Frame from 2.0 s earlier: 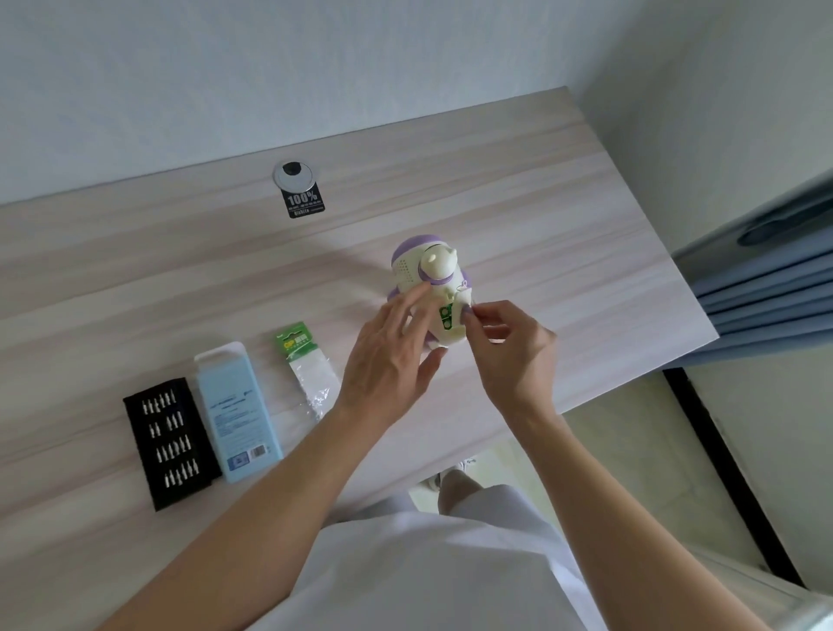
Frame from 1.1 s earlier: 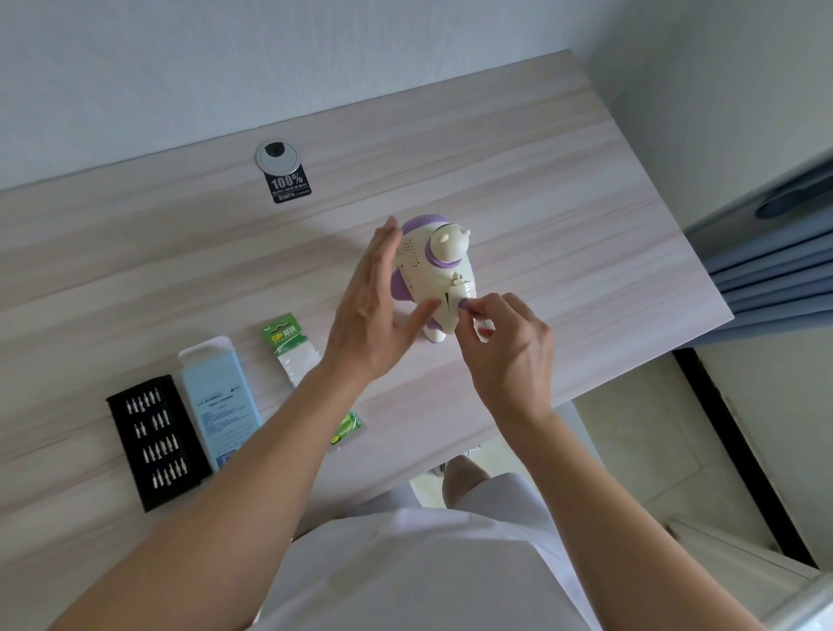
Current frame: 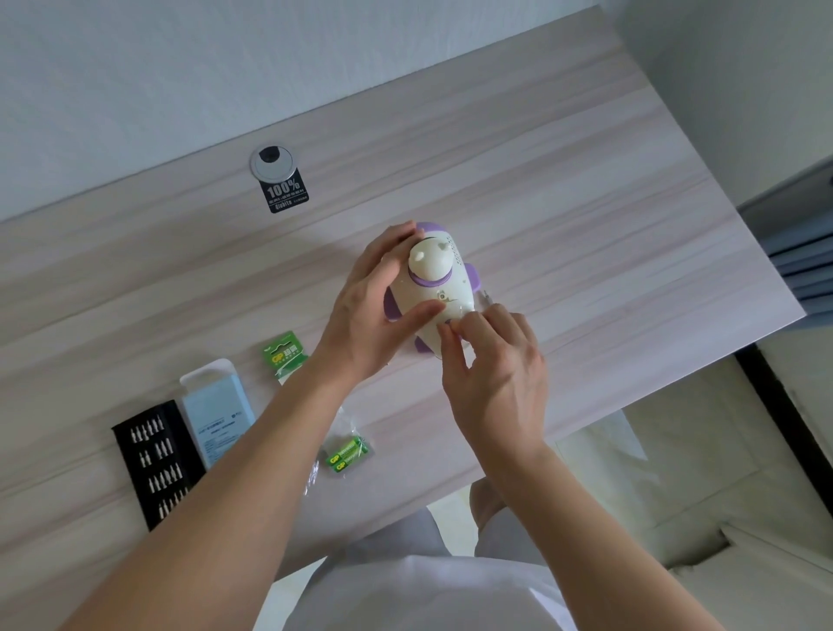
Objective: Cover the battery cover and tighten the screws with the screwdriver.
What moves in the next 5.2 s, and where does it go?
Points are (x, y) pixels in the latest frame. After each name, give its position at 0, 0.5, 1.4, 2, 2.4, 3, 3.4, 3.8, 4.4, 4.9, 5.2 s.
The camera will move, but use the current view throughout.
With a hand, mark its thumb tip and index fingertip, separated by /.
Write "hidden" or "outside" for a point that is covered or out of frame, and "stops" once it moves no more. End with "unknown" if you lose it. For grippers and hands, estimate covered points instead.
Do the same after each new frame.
silver screwdriver handle: hidden (502, 328) (502, 328) (502, 328) (502, 328) (502, 328) (502, 328) (499, 320) (511, 308) (509, 286) (487, 262)
tiny screw: hidden hidden (388, 363) (388, 363) (388, 363) hidden hidden hidden hidden hidden (409, 304)
small metal screwdriver bit: hidden hidden hidden hidden hidden (486, 295) (486, 295) (485, 295) (497, 278) (486, 240) (461, 221)
left hand: (441, 299)/(419, 239) (436, 314)/(415, 245) (435, 303)/(424, 248) (440, 306)/(426, 247) (397, 300)/(380, 264) (390, 366)/(381, 359) (381, 366)/(378, 368) (374, 356)/(372, 361) (340, 351)/(341, 350) (380, 319)/(381, 315) (398, 312)/(401, 309)
right hand: (455, 324)/(463, 346) (463, 319)/(476, 322) (449, 304)/(467, 273) (452, 303)/(464, 264) (488, 297)/(488, 279) (524, 332)/(520, 332) (522, 328)/(516, 331) (509, 335)/(516, 334) (515, 317)/(522, 331) (519, 297)/(505, 295) (497, 275)/(481, 283)

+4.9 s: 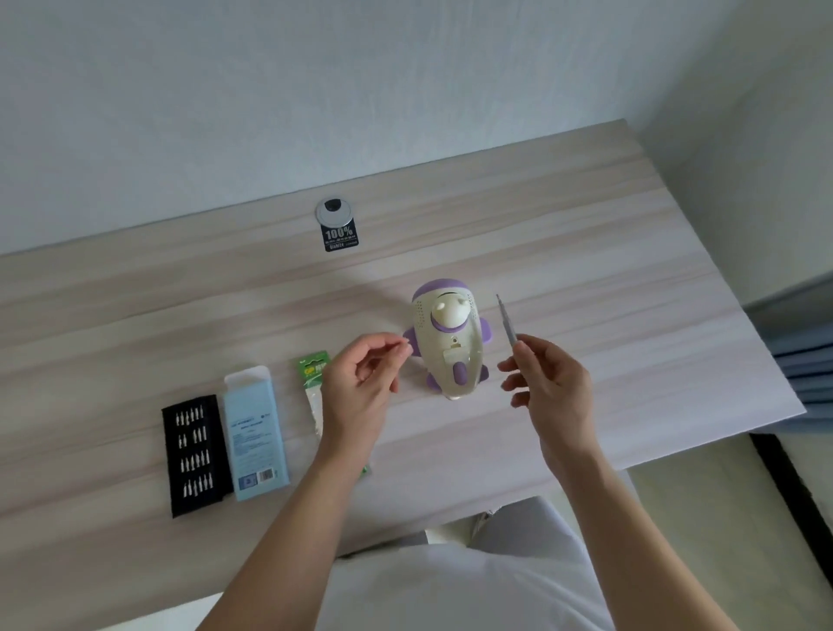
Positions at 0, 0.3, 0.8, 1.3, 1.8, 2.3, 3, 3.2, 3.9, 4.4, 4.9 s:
silver screwdriver handle: (513, 338) (498, 316) (481, 316) (478, 315) (480, 315) (479, 315) (476, 314) (473, 315) (475, 315) (477, 318) (511, 342)
tiny screw: hidden (426, 341) (450, 344) (452, 341) (454, 341) hidden hidden hidden hidden (453, 342) (453, 342)
small metal screwdriver bit: (498, 298) (480, 280) (460, 279) (458, 278) (460, 278) (456, 279) (453, 279) (449, 279) (453, 281) (450, 287) (466, 319)
left hand: (401, 349)/(403, 346) (417, 346)/(420, 344) (441, 349)/(441, 341) (443, 345)/(443, 333) (447, 343)/(449, 337) (448, 343)/(449, 338) (447, 347)/(449, 340) (445, 348)/(441, 341) (449, 342)/(440, 339) (450, 342)/(435, 344) (440, 360)/(413, 312)
right hand: (520, 349)/(509, 345) (504, 328)/(490, 333) (489, 325)/(483, 333) (486, 327)/(479, 333) (489, 326)/(481, 331) (488, 325)/(480, 330) (485, 324)/(479, 328) (483, 324)/(475, 330) (485, 326)/(476, 330) (486, 328)/(478, 335) (512, 345)/(510, 340)

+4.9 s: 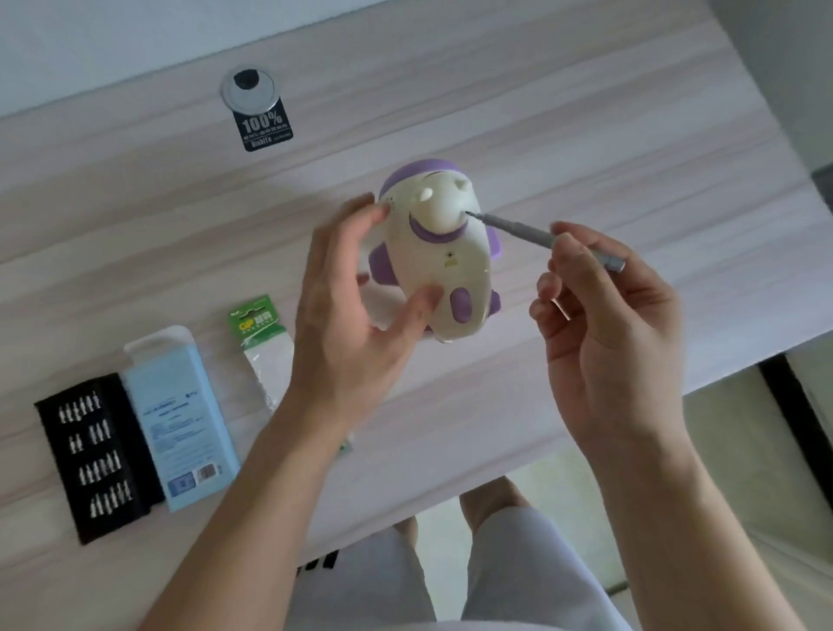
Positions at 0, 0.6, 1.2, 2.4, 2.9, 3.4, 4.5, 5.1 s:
silver screwdriver handle: (553, 242) (537, 254) (527, 256) (508, 232) (482, 240) (480, 233) (470, 243) (479, 240)
small metal screwdriver bit: (471, 213) (454, 257) (447, 256) (439, 250) stops
left hand: (433, 286)/(381, 215) (456, 265)/(409, 190) (453, 267)/(409, 191) (453, 276)/(419, 189) (454, 271)/(417, 184) (455, 270)/(419, 186) (453, 272)/(419, 192) (457, 271)/(421, 194)
right hand: (554, 247)/(553, 237) (551, 230)/(550, 244) (539, 233)/(541, 245) (488, 227)/(499, 236) (486, 232)/(506, 249) (458, 231)/(484, 230) (459, 214)/(516, 241) (476, 239)/(492, 235)

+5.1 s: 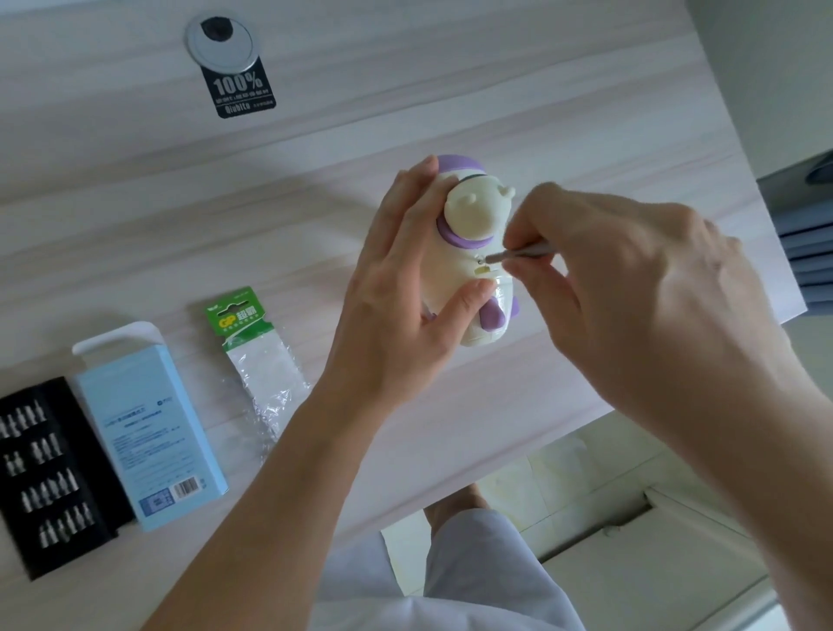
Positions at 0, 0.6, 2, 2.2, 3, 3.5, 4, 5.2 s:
silver screwdriver handle: (526, 251) (510, 252) (540, 249) (522, 243) (546, 240) (530, 243) stops
right hand: (524, 250)/(539, 247) (508, 228)/(571, 264) (520, 255)/(541, 246) (530, 284)/(567, 264) (509, 243)/(540, 235) (517, 244)/(530, 234) (513, 250)/(556, 262) (514, 241)/(575, 264)

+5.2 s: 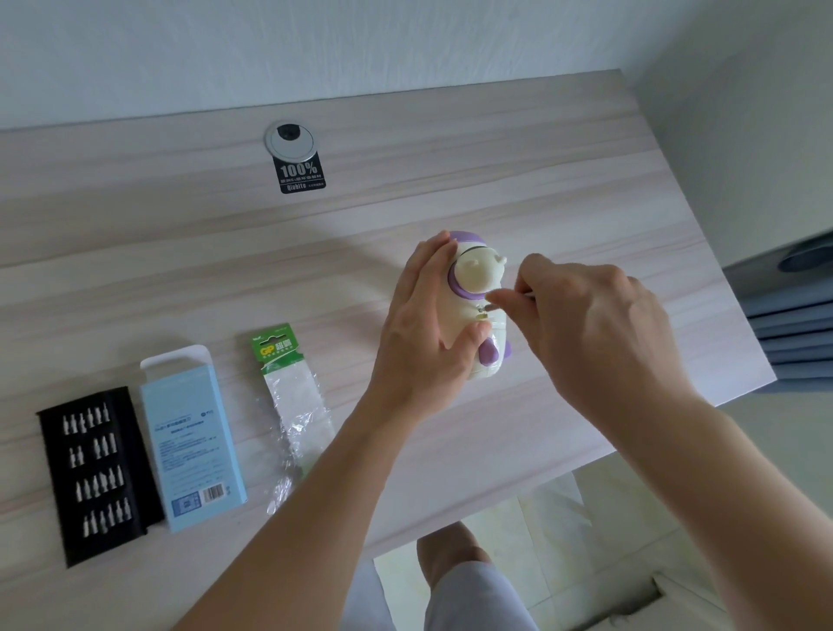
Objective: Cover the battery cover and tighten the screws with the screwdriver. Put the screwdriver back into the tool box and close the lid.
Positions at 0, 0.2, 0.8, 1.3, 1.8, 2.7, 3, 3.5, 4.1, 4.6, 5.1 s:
silver screwdriver handle: (515, 298) (517, 299) (549, 321) (643, 330) (689, 378) (531, 518) outside outside outside outside outside
small metal screwdriver bit: (484, 308) (484, 309) (492, 310) (597, 268) (634, 291) hidden hidden hidden hidden (48, 475) (42, 476)
left hand: (479, 324)/(451, 249) (480, 323)/(454, 247) (494, 331)/(451, 242) (525, 316)/(508, 304) (663, 326)/(672, 324) (526, 510)/(537, 507) (254, 604)/(234, 624) outside outside outside outside
right hand: (501, 295)/(547, 315) (501, 304)/(526, 305) (552, 303)/(548, 327) (627, 333)/(644, 337) (700, 346)/(702, 365) (545, 480)/(539, 488) (229, 582)/(224, 592) outside outside (43, 484)/(49, 486) (50, 474)/(52, 473)

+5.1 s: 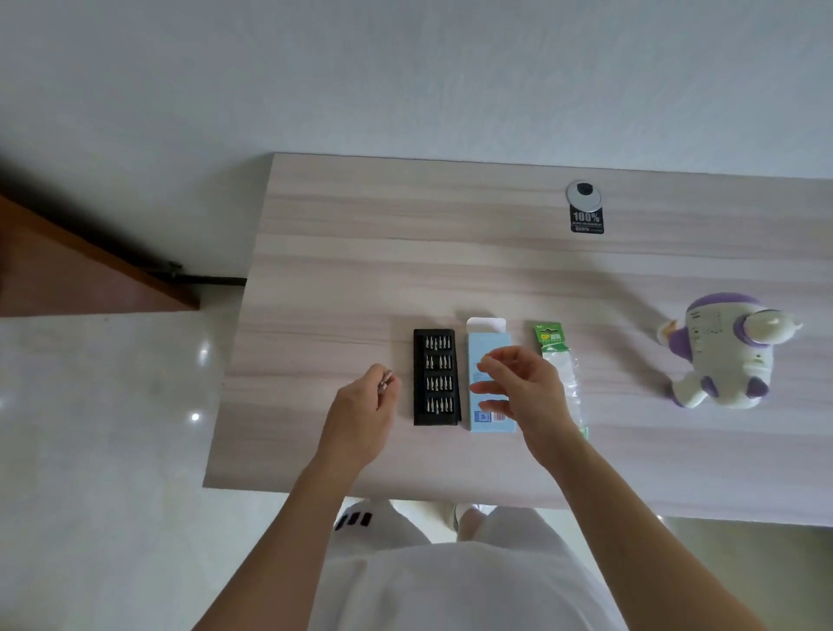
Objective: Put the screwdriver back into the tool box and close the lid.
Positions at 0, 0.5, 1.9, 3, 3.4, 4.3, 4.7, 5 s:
silver screwdriver handle: (385, 381) (401, 377) (404, 389) (400, 381) (400, 380) (402, 377) stops
small metal screwdriver bit: (480, 364) (441, 363) (435, 362) (432, 359) (432, 356) stops
left hand: (392, 382)/(383, 399) (398, 378)/(397, 382) (422, 423)/(434, 374) (422, 424)/(428, 361) (424, 422)/(428, 359) (424, 424)/(429, 356) (427, 406)/(431, 355) (429, 409)/(432, 353)
right hand: (485, 364)/(485, 365) (445, 365)/(446, 366) (438, 353)/(438, 359) (435, 353)/(435, 355) (437, 351)/(436, 353) (436, 347)/(435, 350) (441, 345)/(439, 351) (445, 351)/(452, 340)

